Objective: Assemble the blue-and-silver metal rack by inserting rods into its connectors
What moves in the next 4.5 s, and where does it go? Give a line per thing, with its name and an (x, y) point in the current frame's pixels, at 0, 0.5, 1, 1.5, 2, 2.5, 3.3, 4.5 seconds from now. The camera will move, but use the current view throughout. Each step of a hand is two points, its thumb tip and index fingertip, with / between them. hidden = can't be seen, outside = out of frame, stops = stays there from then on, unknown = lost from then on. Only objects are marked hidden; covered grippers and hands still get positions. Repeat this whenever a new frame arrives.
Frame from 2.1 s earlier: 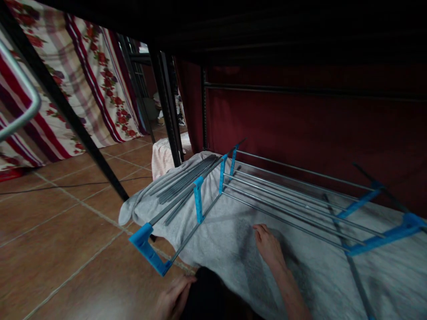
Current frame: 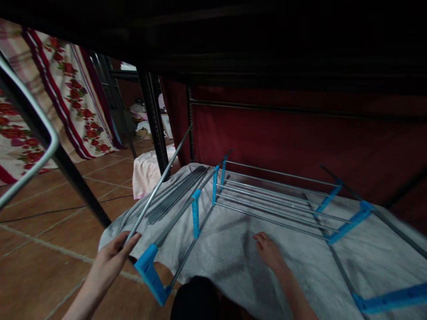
silver metal rod: hidden hidden (274, 246) (276, 230) (282, 208) (278, 205) (277, 203) (282, 196)
right hand: (260, 244)/(252, 240) (274, 244)/(266, 238) (305, 228)/(299, 227) (332, 222)/(322, 220) (332, 217)/(329, 218) (316, 215)/(316, 216) (317, 215)/(317, 216) (317, 204)/(317, 207)

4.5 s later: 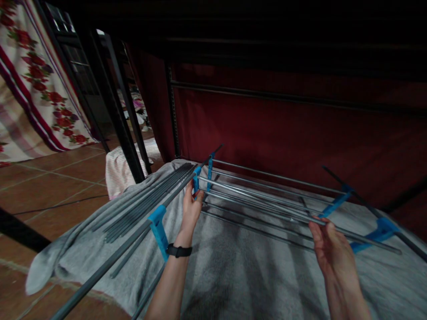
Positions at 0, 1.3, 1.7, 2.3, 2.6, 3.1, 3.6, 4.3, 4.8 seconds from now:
silver metal rod: (280, 208) (271, 200) (265, 197) (267, 193) stops
right hand: (327, 223)/(324, 225) (325, 216)/(323, 219) (323, 215)/(323, 219) (321, 218)/(325, 215) (324, 219)/(327, 217) (327, 220)/(327, 217) (349, 226)/(352, 224) (372, 241)/(388, 236) (367, 233)/(385, 228)

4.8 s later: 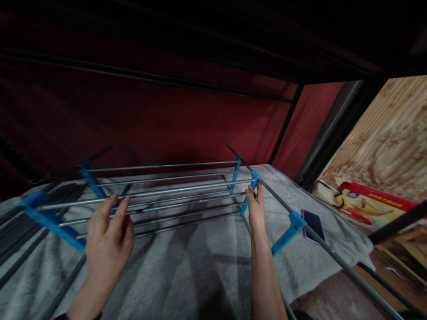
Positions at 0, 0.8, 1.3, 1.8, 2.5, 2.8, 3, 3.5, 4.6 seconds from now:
left hand: (136, 219)/(133, 196) (252, 182)/(248, 182) (252, 183)/(251, 184) (251, 185)/(250, 184) (250, 184)/(248, 186) (251, 184)/(247, 186) (252, 183)/(247, 187) (243, 185)/(242, 182) (243, 185)/(240, 186)

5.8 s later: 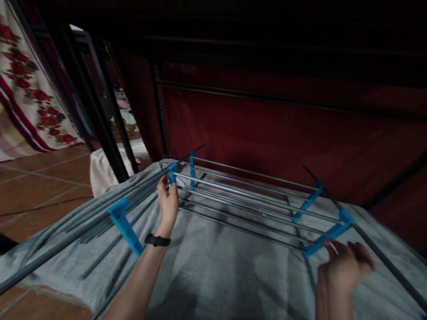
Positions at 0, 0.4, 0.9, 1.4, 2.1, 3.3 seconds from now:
left hand: (175, 185)/(169, 177) (174, 176)/(174, 172) (175, 175)/(176, 175) (175, 177)/(176, 174) (174, 176)/(177, 174) (168, 183)/(168, 176)
right hand: (335, 242)/(358, 243) (294, 221)/(295, 217) (285, 212)/(286, 210) (264, 215)/(263, 211) (214, 189)/(218, 194) (236, 222)/(233, 208)

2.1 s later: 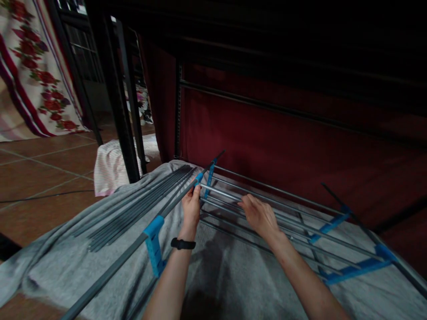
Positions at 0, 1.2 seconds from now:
left hand: (198, 185)/(200, 181) (191, 191)/(189, 182)
right hand: (240, 203)/(243, 208) (267, 243)/(263, 227)

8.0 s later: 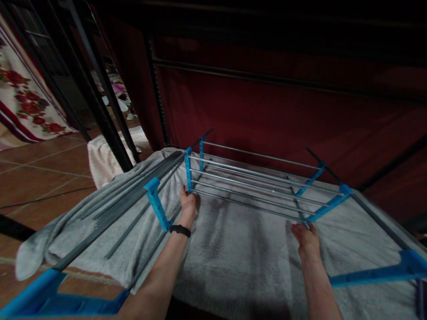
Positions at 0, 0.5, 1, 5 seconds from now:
silver metal rod: (140, 216) (140, 216) (140, 216) (236, 214)
right hand: (297, 225)/(307, 220) (254, 232)/(252, 222) (247, 240)/(252, 224) (250, 238)/(248, 228)

